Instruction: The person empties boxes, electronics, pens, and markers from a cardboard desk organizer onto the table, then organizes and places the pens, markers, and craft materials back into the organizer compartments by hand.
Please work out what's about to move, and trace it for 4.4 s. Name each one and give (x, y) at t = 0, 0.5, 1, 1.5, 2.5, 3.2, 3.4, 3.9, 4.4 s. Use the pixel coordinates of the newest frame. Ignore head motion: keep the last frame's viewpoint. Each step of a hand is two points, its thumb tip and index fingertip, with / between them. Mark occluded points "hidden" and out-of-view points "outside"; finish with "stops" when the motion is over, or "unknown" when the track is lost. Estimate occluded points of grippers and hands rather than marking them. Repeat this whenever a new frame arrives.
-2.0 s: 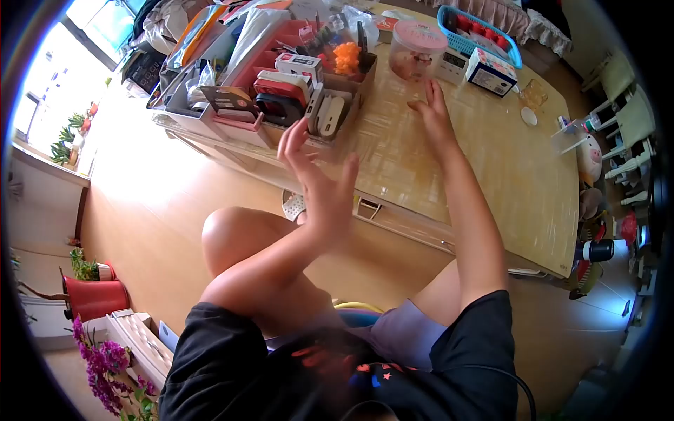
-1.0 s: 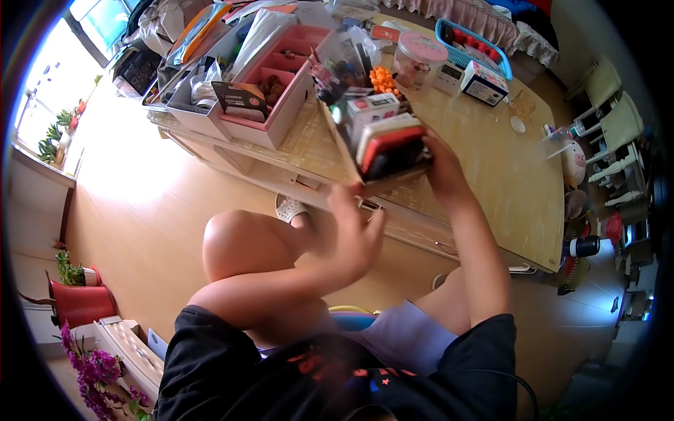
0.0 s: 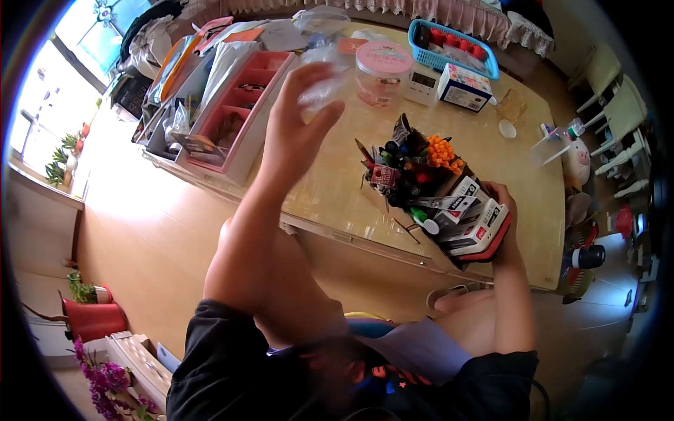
cardboard desk organizer: (434, 205) (431, 197) (436, 196) (453, 199) (469, 214) (482, 153) (483, 137) (478, 129) (477, 118)
clear plastic bag: (324, 82) (327, 60) (427, 28) (495, 30) (524, 80) hidden hidden hidden hidden
orange craft bundle: (443, 154) (437, 153) (453, 154) (472, 153) (499, 176) (491, 120) (485, 108) (471, 110) (457, 134)
bunch of pens and markers: (395, 168) (392, 171) (408, 164) (455, 173) (472, 188) (459, 136) (457, 129) (445, 129) (440, 135)
stack of small boxes and electronics: (471, 221) (469, 221) (472, 215) (481, 217) (503, 227) (517, 181) (519, 164) (510, 162) (496, 163)
left hand: (348, 110)/(329, 63) (296, 75)/(297, 72) (373, 25)/(363, 12) (451, 12)/(456, 8) (352, 86)/(347, 88) (427, 121)/(425, 114) (427, 117)/(431, 113) (451, 149)/(438, 117) (442, 159)/(434, 114)
right hand: (485, 190)/(479, 186) (477, 186)/(476, 179) (484, 188)/(475, 187) (487, 186)/(472, 188) (500, 208)/(475, 206) (535, 168)/(511, 158) (534, 148)/(511, 134) (516, 151)/(522, 123) (511, 158)/(519, 135)

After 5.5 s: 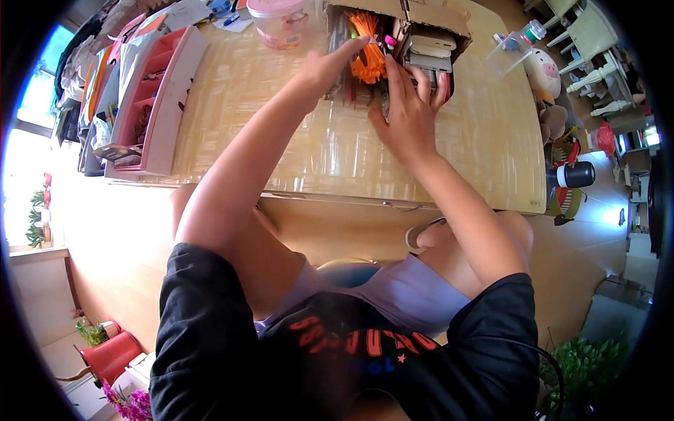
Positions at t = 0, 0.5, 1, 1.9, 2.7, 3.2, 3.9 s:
orange craft bundle: (366, 53) (360, 64) (350, 95) (340, 113) (297, 103) (301, 89) (292, 98)
bunch of pens and markers: (353, 68) (358, 72) (353, 90) (347, 90) (321, 94) (317, 97) (284, 93)
red and white marker: hidden hidden hidden (362, 84) (320, 81) (329, 65) hidden
left hand: (356, 46)/(346, 64) (373, 65)/(358, 77) (359, 100)/(328, 97) (357, 121)/(317, 71) (304, 72)/(279, 56) (331, 86)/(267, 58) (373, 80)/(377, 46)
right hand: (378, 103)/(391, 58) (372, 119)/(376, 83) (387, 113)/(393, 83) (366, 116)/(370, 103) (332, 90)/(369, 56) (318, 118)/(339, 62) (449, 57)/(455, 44)

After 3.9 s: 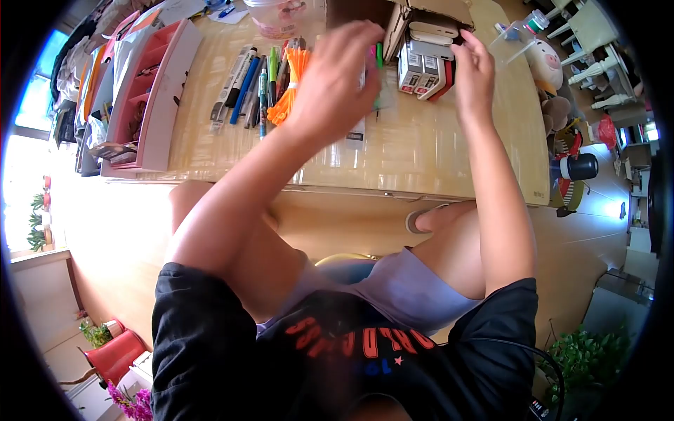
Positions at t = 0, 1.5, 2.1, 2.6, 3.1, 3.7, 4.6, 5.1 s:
stack of small boxes and electronics: (427, 61) (453, 83) (482, 113) (504, 123) (505, 134) (520, 136) (522, 138) (519, 133)
left hand: (375, 68)/(379, 32) (431, 26)/(404, 50) (453, 90)/(450, 98) (492, 109)/(479, 106) (500, 110)/(457, 81) (516, 113)/(487, 84) (503, 97)/(499, 83) (492, 108)/(483, 112)
right hand: (453, 45)/(458, 32) (459, 37)/(444, 40) (476, 102)/(462, 86) (506, 122)/(495, 102) (520, 120)/(508, 101) (535, 120)/(524, 107) (540, 120)/(534, 105) (524, 125)/(526, 108)

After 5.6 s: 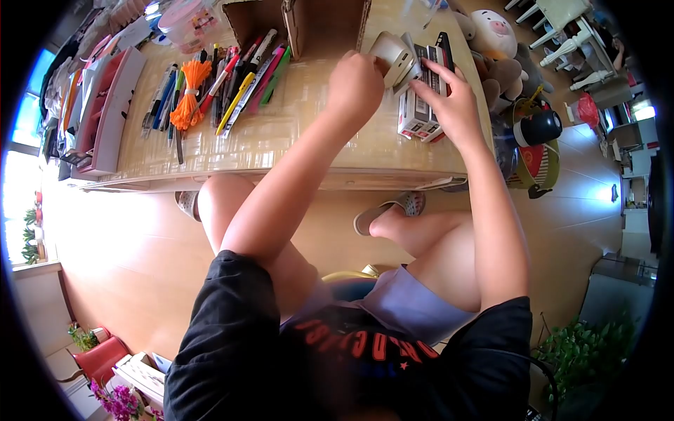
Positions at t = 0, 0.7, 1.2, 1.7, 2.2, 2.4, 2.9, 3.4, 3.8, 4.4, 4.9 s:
cardboard desk organizer: (295, 23) (295, 23) (295, 23) (295, 23) (296, 18) (300, 19) (306, 5) outside (333, 8) outside (303, 10)
bunch of pens and markers: (216, 88) (216, 88) (216, 88) (216, 88) (201, 85) (197, 85) (171, 88) (134, 96) stops
stack of small boxes and electronics: (416, 84) (441, 84) (451, 59) (439, 50) (296, 36) stops
small clear pen cap: hidden hidden hidden hidden hidden hidden hidden outside (304, 33) (322, 90) (322, 90)
thin dark stick: hidden hidden hidden hidden hidden hidden hidden hidden hidden (287, 6) (234, 34)
small black clip: hidden hidden hidden hidden hidden hidden hidden (303, 5) (287, 40) (276, 78) (276, 78)
left hand: (377, 68)/(379, 69) (422, 145)/(396, 49) (427, 108)/(385, 38) (346, 105)/(352, 79) (252, 94)/(261, 65) (264, 85)/(260, 53) (256, 91)/(252, 67) (246, 75)/(234, 50) (246, 66)/(239, 52) (262, 85)/(247, 65) (226, 45)/(234, 73)
right hand: (412, 82)/(425, 63) (449, 94)/(456, 76) (446, 69)/(456, 64) (441, 57)/(463, 46) (339, 31)/outside (333, 43)/(353, 22) (347, 41)/(371, 12) (392, 31)/(404, 21) (374, 58)/(389, 35) (371, 38)/(384, 30) (348, 40)/(361, 29)

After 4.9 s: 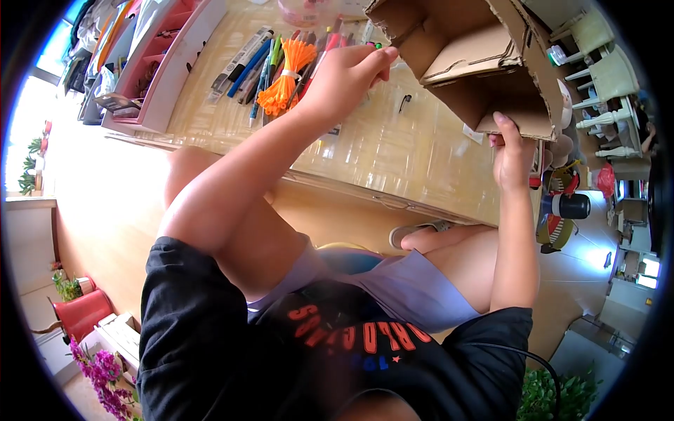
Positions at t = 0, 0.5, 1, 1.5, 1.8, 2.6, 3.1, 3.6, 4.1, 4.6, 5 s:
cardboard desk organizer: (474, 63) (469, 45) (462, 47) (463, 67) (402, 157) (416, 204) (405, 173) stops
red and white marker: (329, 47) (329, 47) (329, 47) (329, 47) (329, 47) (329, 47) (329, 47) (329, 47) (327, 56) (335, 39) (415, 122)
small clear pen cap: (461, 145) (461, 145) (461, 145) (461, 145) (460, 144) (459, 143) (431, 112) (400, 153) (380, 163) stops
thin dark stick: (398, 44) (400, 48) (401, 59) hidden hidden hidden hidden hidden hidden hidden hidden
left hand: (389, 53)/(377, 83) (394, 65)/(376, 97) (399, 70)/(380, 102) (340, 29)/(359, 48) (334, 77)/(356, 32) (361, 156)/(391, 131) (352, 129)/(376, 105) (359, 124)/(380, 107) (319, 70)/(307, 57) (329, 54)/(317, 46) (365, 102)/(366, 93)
right hand: (498, 113)/(505, 104) (492, 97)/(495, 107) (486, 101)/(489, 106) (519, 96)/(502, 99) (479, 166)/(459, 162) (455, 141)/(463, 138) (439, 116)/(439, 102) (431, 129)/(424, 128) (426, 129)/(419, 127) (427, 126)/(415, 115) (424, 128)/(423, 95)

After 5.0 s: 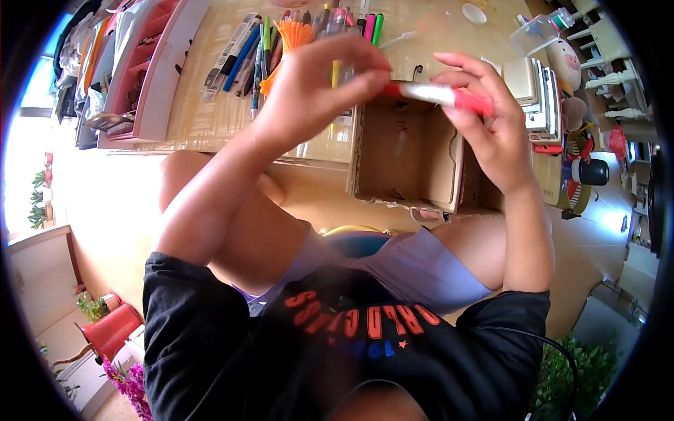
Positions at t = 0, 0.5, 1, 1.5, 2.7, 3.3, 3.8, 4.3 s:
cardboard desk organizer: (430, 149) (428, 149) (432, 145) (435, 147) (439, 139) (433, 145) (434, 152) (436, 151)
red and white marker: (434, 95) (363, 176) (366, 162) (370, 145) (443, 191) (428, 190) (442, 188) (424, 196)
left hand: (379, 78)/(378, 68) (379, 132)/(394, 132) (410, 189)/(372, 172) (363, 165)/(393, 121) (419, 196)/(425, 180) (322, 30)/(318, 17) (331, 37)/(326, 19) outside
right hand: (448, 102)/(442, 65) (426, 110)/(421, 105) (424, 109)/(418, 104) (427, 106)/(415, 103) (445, 204)/(450, 190) (444, 200)/(457, 186) (450, 178)/(458, 171) (434, 212)/(444, 203)

